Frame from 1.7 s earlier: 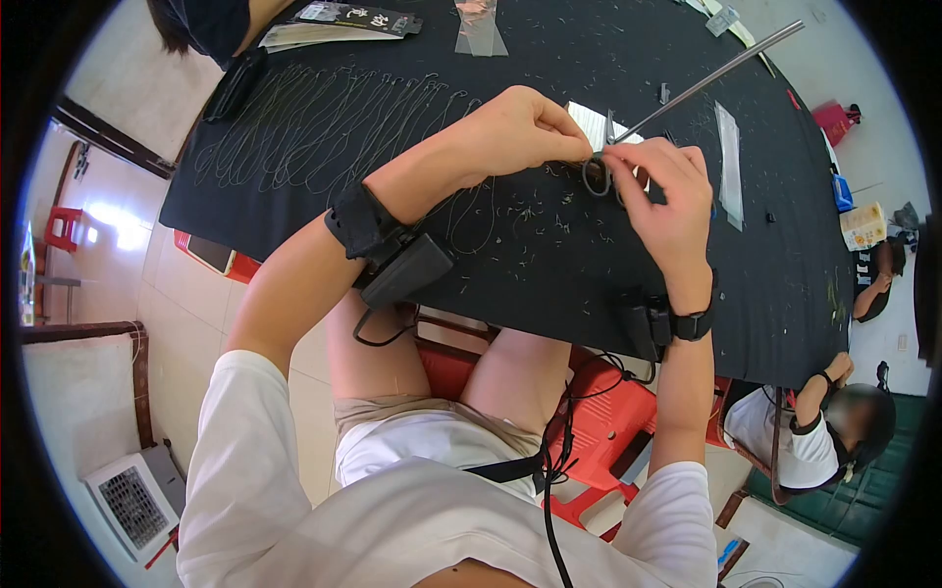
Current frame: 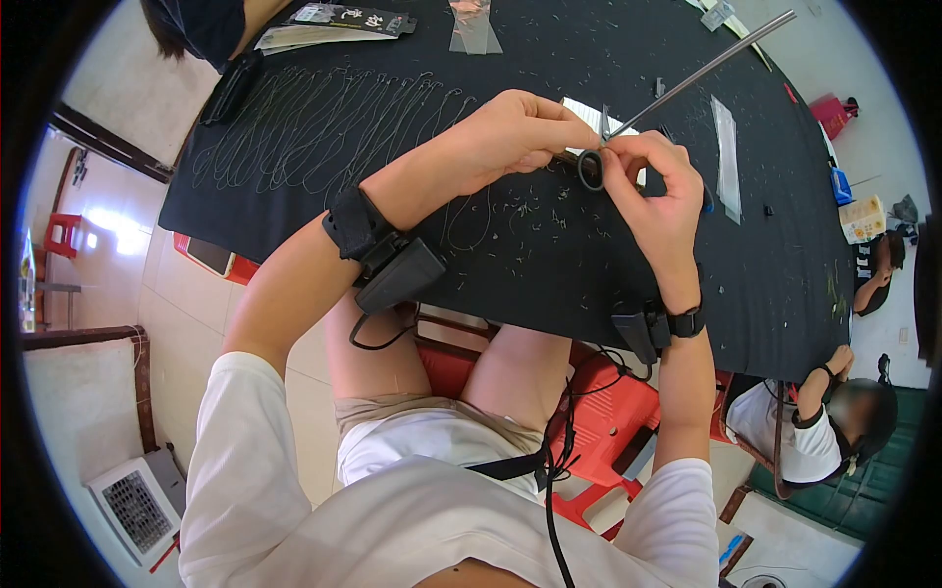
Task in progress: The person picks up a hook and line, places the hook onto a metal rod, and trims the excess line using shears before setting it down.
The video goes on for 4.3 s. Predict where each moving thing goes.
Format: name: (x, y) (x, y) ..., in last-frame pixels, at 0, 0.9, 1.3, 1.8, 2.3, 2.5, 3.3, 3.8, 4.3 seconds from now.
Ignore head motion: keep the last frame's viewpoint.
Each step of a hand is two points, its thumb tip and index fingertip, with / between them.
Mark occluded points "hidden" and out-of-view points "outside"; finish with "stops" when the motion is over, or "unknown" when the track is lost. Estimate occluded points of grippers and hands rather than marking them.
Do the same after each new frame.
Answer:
fishing hook with thin line: (602, 144) (588, 130) (591, 130) (588, 129) (586, 128) (582, 128) (563, 99) (567, 108) (571, 106)
black plier-style shears: (706, 198) (706, 198) (706, 198) (706, 198) (706, 198) (706, 198) (709, 192) (629, 141) (641, 148)
left hand: (587, 136)/(592, 144) (575, 127)/(576, 130) (575, 131)/(575, 135) (573, 129)/(574, 136) (573, 123)/(573, 127) (567, 121)/(568, 126) (550, 99)/(557, 100) (555, 108)/(556, 111) (562, 104)/(558, 107)
right hand: (607, 161)/(612, 156) (726, 232)/(717, 219) (687, 217)/(680, 209) (675, 221)/(671, 213) (710, 202)/(717, 194) (682, 193)/(701, 193) (765, 234)/(729, 257) (646, 180)/(663, 172) (652, 187)/(669, 183)

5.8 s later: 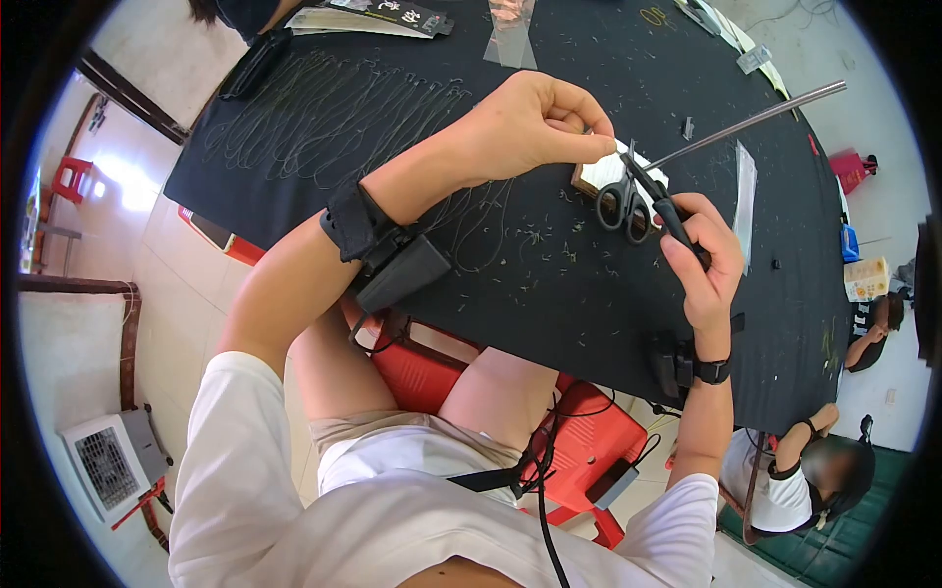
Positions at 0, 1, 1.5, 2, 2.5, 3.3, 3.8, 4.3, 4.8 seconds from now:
fishing hook with thin line: (618, 150) (613, 141) (609, 154) (605, 158) (604, 160) (605, 152) (611, 170) (614, 178) (618, 185)
black plier-style shears: (659, 200) (677, 200) (657, 200) (654, 199) (651, 200) (742, 193) (691, 194) (684, 221) hidden
left hand: (604, 148)/(604, 148) (604, 138)/(600, 142) (599, 147)/(593, 152) (596, 153)/(587, 154) (594, 156)/(588, 156) (592, 144)/(592, 149) (602, 158)/(598, 165) (605, 173)/(603, 179) (609, 173)/(609, 181)
right hand: (666, 244)/(678, 248) (672, 237)/(691, 245) (666, 235)/(683, 240) (662, 236)/(683, 242) (657, 235)/(678, 238) (732, 208)/(739, 228) (687, 207)/(700, 216) (639, 200)/(651, 195) (619, 205)/(632, 199)

